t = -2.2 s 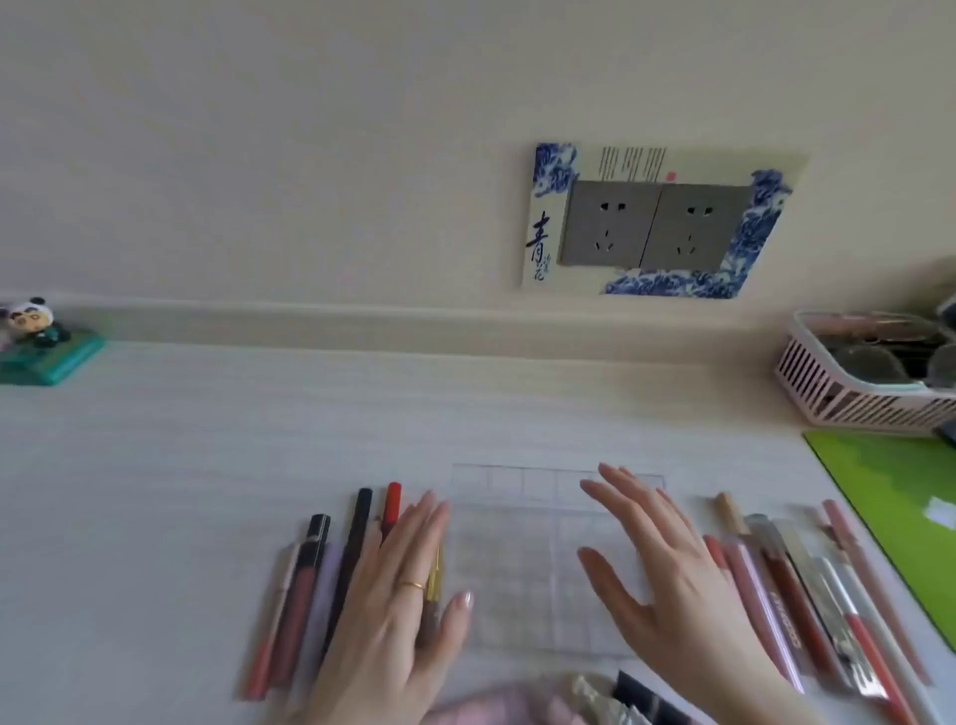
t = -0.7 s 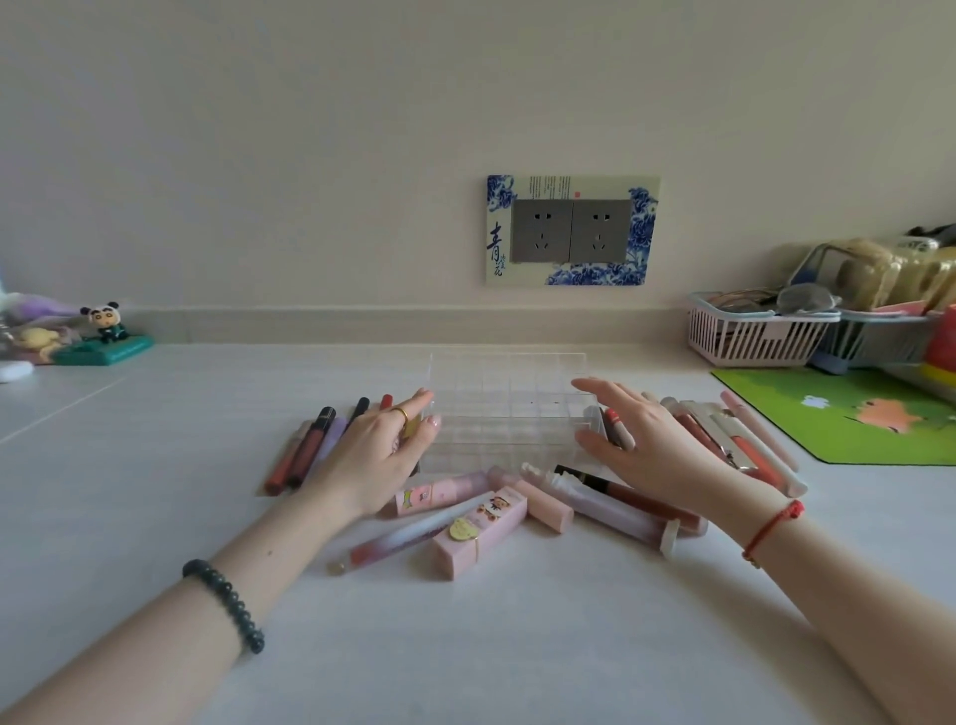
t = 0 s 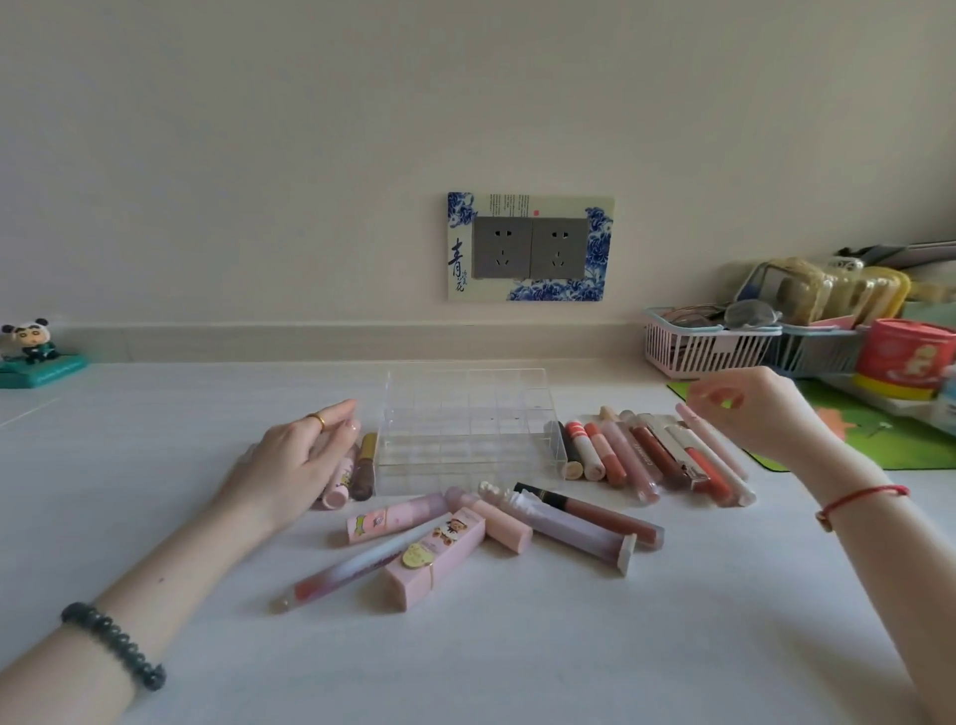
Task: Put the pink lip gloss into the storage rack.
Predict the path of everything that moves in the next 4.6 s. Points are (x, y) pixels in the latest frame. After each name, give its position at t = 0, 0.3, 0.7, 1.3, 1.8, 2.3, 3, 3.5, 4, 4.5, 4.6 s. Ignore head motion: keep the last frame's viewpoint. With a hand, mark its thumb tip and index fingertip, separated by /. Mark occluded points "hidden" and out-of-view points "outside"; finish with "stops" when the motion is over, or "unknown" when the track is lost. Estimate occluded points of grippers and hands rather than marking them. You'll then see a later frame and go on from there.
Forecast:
pink lip gloss with bear charm: (711, 438) (711, 438) (713, 438) (598, 292) (418, 324) (409, 352) (407, 354) stops
left hand: (356, 419)/(358, 399) (349, 425)/(358, 407) (371, 441)/(376, 423) (397, 455)/(390, 433) (401, 463)/(417, 422) (397, 457)/(412, 422) (395, 461)/(410, 426) (395, 462)/(409, 428) (378, 431)/(393, 413) (290, 408)/(291, 406) (303, 403)/(296, 407)
right hand: (687, 400)/(684, 392) (705, 427)/(728, 447) (702, 432)/(741, 462) (572, 316)/(568, 317) (409, 335)/(406, 322) (402, 352)/(398, 350) (400, 366)/(398, 360) (397, 373)/(398, 366) (393, 362)/(406, 339) (475, 388)/(481, 383) (505, 398)/(506, 393)

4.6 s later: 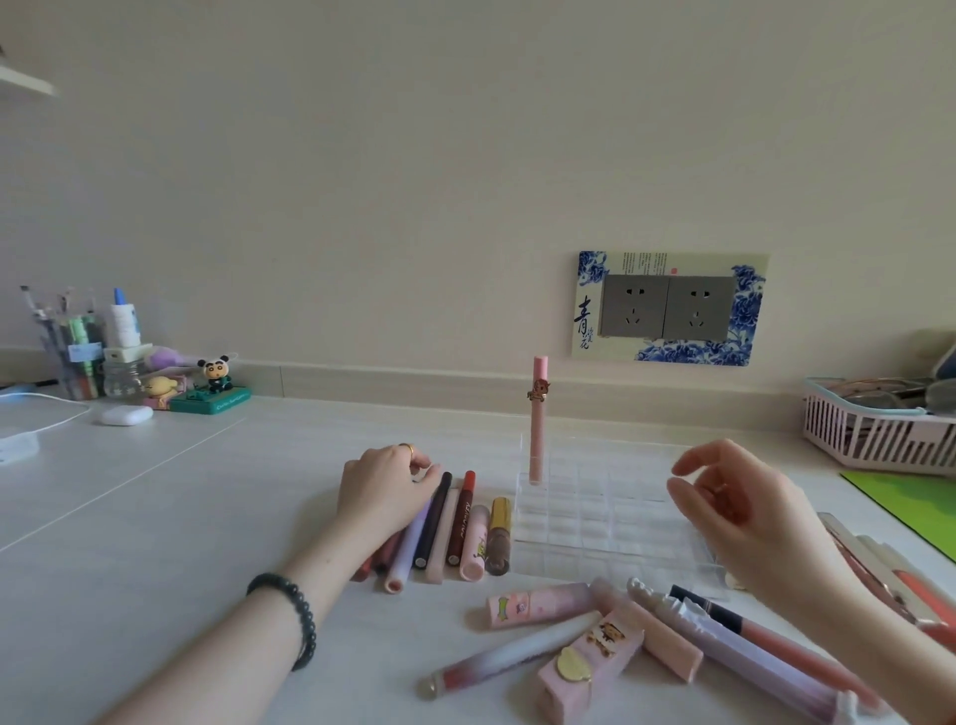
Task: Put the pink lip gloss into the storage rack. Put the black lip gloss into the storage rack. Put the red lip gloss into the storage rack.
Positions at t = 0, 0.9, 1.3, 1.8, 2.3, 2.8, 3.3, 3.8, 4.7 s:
black lip gloss: (432, 520) (446, 463) (525, 440) (618, 376) (572, 410) (568, 422) stops
red Colorkey lip gloss: (460, 519) (460, 519) (460, 519) (460, 519) (460, 519) (460, 519) (460, 519) (460, 519) (479, 425)
left hand: (436, 458)/(427, 460) (451, 384)/(439, 407) (492, 350)/(505, 368) (488, 423)/(499, 418) (452, 459)/(463, 459) (450, 467)/(462, 467) (444, 477)/(456, 472) (478, 458)/(458, 465) (477, 357)/(475, 373)
right hand: (663, 485)/(669, 482) (688, 499)/(692, 494) (575, 489)/(567, 462) (607, 392)/(607, 379) (569, 413)/(570, 407) (563, 420)/(569, 414) (568, 426)/(576, 410) (670, 488)/(661, 468) (630, 490)/(624, 458)

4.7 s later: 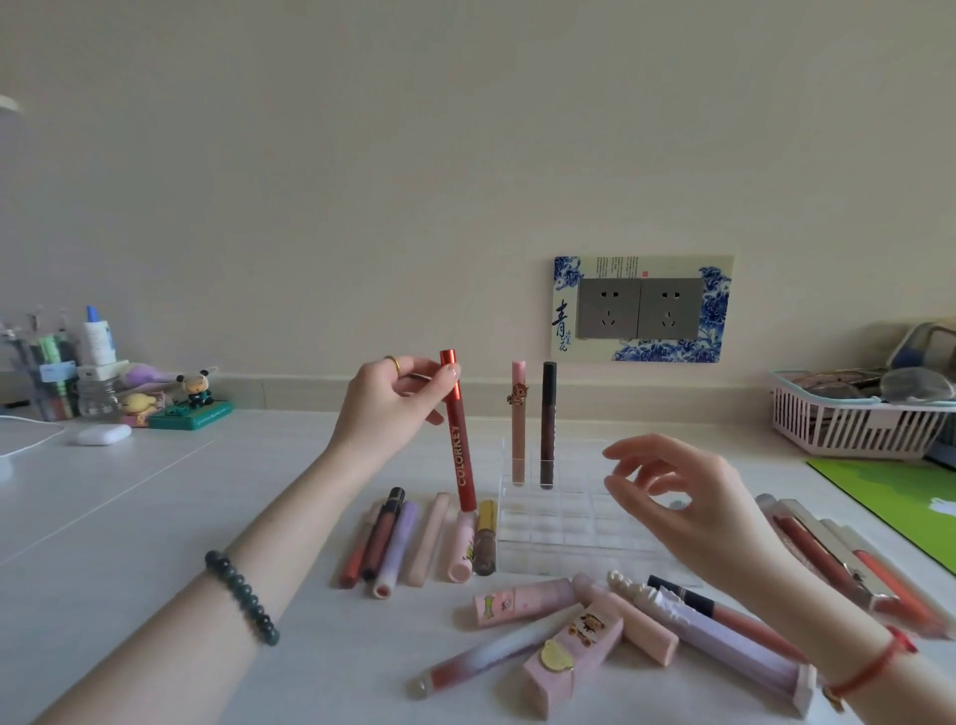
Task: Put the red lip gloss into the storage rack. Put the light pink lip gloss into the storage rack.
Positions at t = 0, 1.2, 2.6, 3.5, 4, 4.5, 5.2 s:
red Colorkey lip gloss: (457, 431) (575, 415) (575, 423) stops
light pink lip gloss: (427, 540) (427, 540) (427, 540) (445, 486) (552, 466) (627, 387) (601, 431)
left hand: (456, 364)/(455, 380) (518, 542)/(508, 466) (430, 480)/(425, 482) (461, 417)/(448, 441) (548, 394)/(552, 404) (510, 505)/(497, 474) (516, 525)/(503, 480)
right hand: (605, 486)/(599, 456) (570, 421)/(569, 414) (646, 459)/(639, 438) (652, 473)/(640, 457) (536, 472)/(534, 457) (618, 394)/(619, 380) (595, 430)/(595, 425)

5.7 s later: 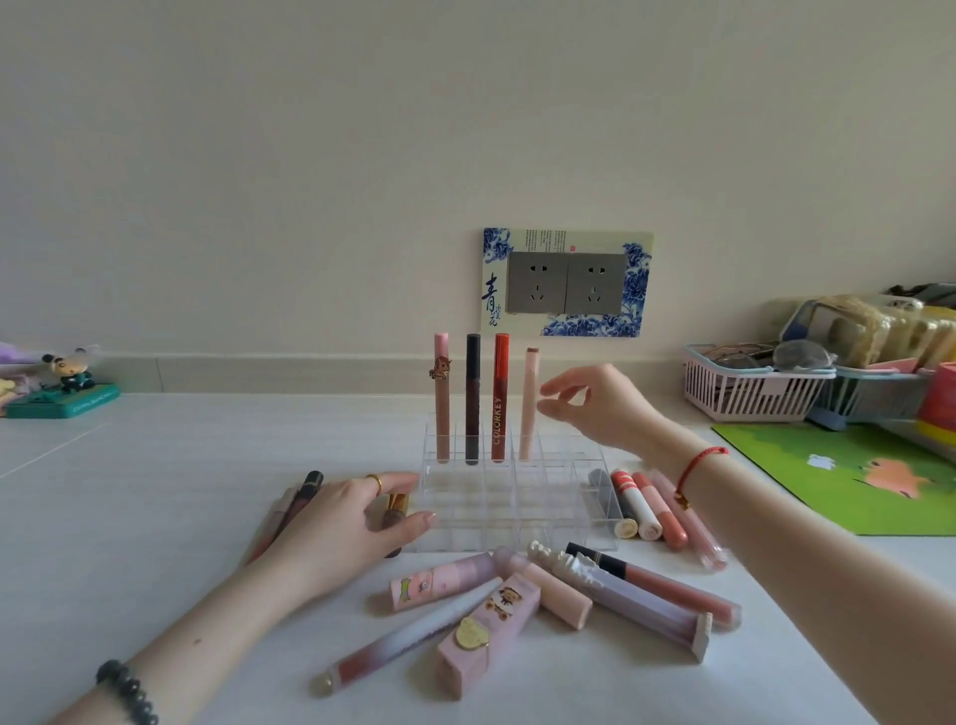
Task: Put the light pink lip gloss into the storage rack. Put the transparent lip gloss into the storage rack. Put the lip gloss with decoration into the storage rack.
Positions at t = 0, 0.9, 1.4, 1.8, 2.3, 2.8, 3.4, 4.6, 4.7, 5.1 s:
transparent silvery lip gloss: (736, 507) (736, 507) (736, 507) (753, 495) (593, 336) (557, 392) (558, 402) stops
lilac lip gloss with white figurine cap: (624, 599) (624, 599) (624, 599) (624, 599) (624, 599) (624, 599) (624, 599) (633, 591) (648, 567) (668, 399)
left hand: (434, 505)/(422, 466) (429, 528)/(426, 488) (427, 525)/(424, 484) (431, 523)/(424, 475) (432, 516)/(425, 470) (436, 509)/(429, 463) stops
right hand: (539, 401)/(539, 386) (741, 486)/(744, 486) (712, 484)/(762, 500) (722, 477)/(764, 484) (583, 342)/(587, 331) (553, 392)/(555, 380) (554, 401)/(557, 387) (626, 587)/(650, 594) (636, 567)/(675, 571) (640, 431)/(650, 406)

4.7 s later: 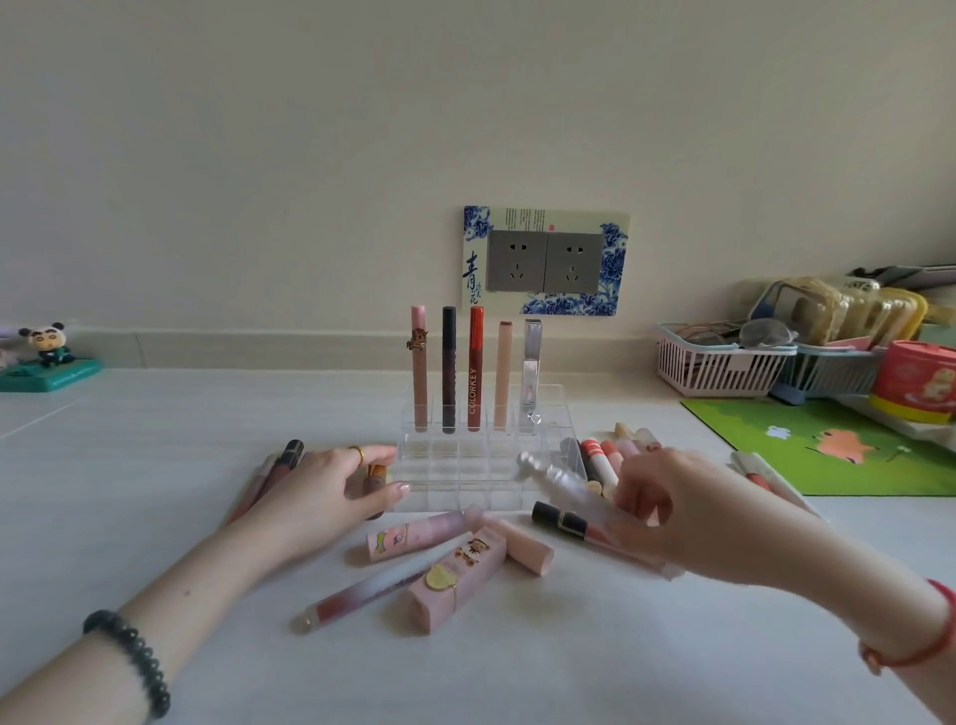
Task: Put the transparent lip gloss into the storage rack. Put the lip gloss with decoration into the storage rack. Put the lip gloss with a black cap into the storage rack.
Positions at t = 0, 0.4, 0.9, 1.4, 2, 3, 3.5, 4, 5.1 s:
lilac lip gloss with white figurine cap: (595, 510) (620, 362) (560, 338) (552, 372) stops
rose lip gloss with black cap: (600, 537) (600, 537) (600, 537) (600, 537) (600, 537) (605, 533) (477, 375) (427, 369) (418, 396)
left hand: (409, 470)/(402, 431) (408, 468)/(403, 429) (410, 468)/(405, 426) (411, 469)/(406, 428) (408, 469)/(404, 428) (410, 467)/(402, 423) (402, 444)/(393, 402) (416, 444)/(405, 372) (417, 445)/(410, 385)
right hand: (591, 517)/(625, 520) (601, 397)/(611, 374) (551, 356)/(553, 356) (544, 386)/(551, 387) (556, 384)/(565, 357) (586, 514)/(588, 509) (475, 386)/(470, 385) (426, 369)/(428, 363) (417, 398)/(428, 390)

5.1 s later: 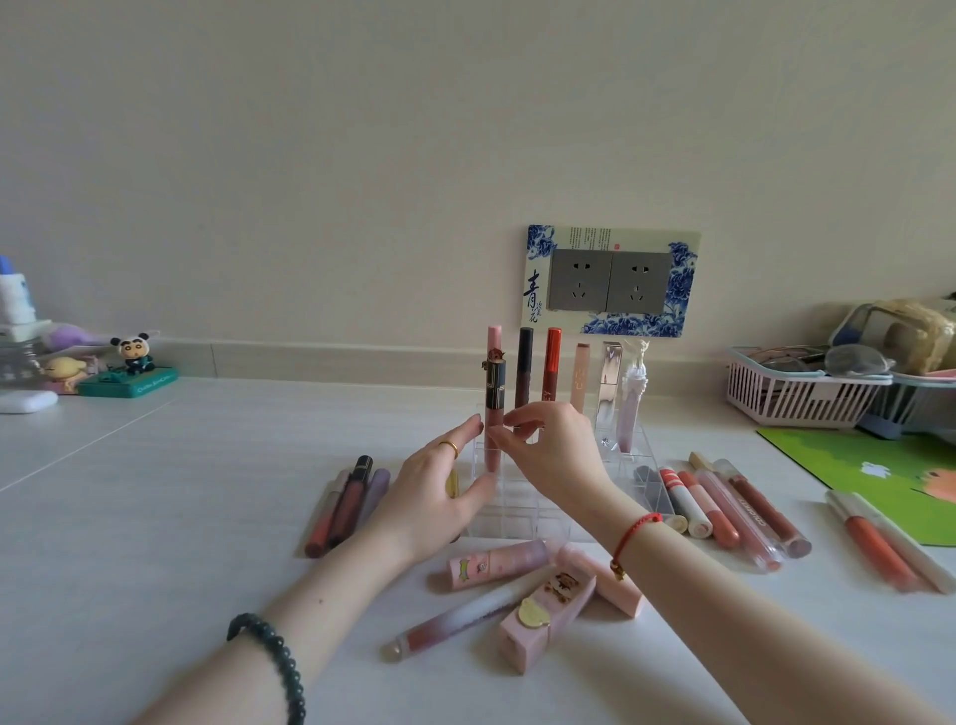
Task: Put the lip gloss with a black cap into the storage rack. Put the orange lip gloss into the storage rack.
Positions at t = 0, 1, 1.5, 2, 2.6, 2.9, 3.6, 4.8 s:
orange lip gloss with beige cap: (730, 495) (730, 495) (730, 495) (735, 492) (727, 390) (630, 362) (531, 400) (523, 408)
left hand: (494, 468)/(485, 405) (465, 468)/(471, 444) (460, 475)/(473, 451) (469, 471)/(474, 444) (470, 476)/(475, 443) (469, 468)/(473, 437) (472, 473)/(475, 441) (477, 475)/(477, 446)
right hand: (491, 420)/(500, 411) (739, 491)/(738, 499) (750, 497)/(777, 500) (747, 497)/(768, 505) (719, 413)/(716, 428) (607, 392)/(606, 376) (527, 397)/(527, 410) (519, 412)/(520, 419)

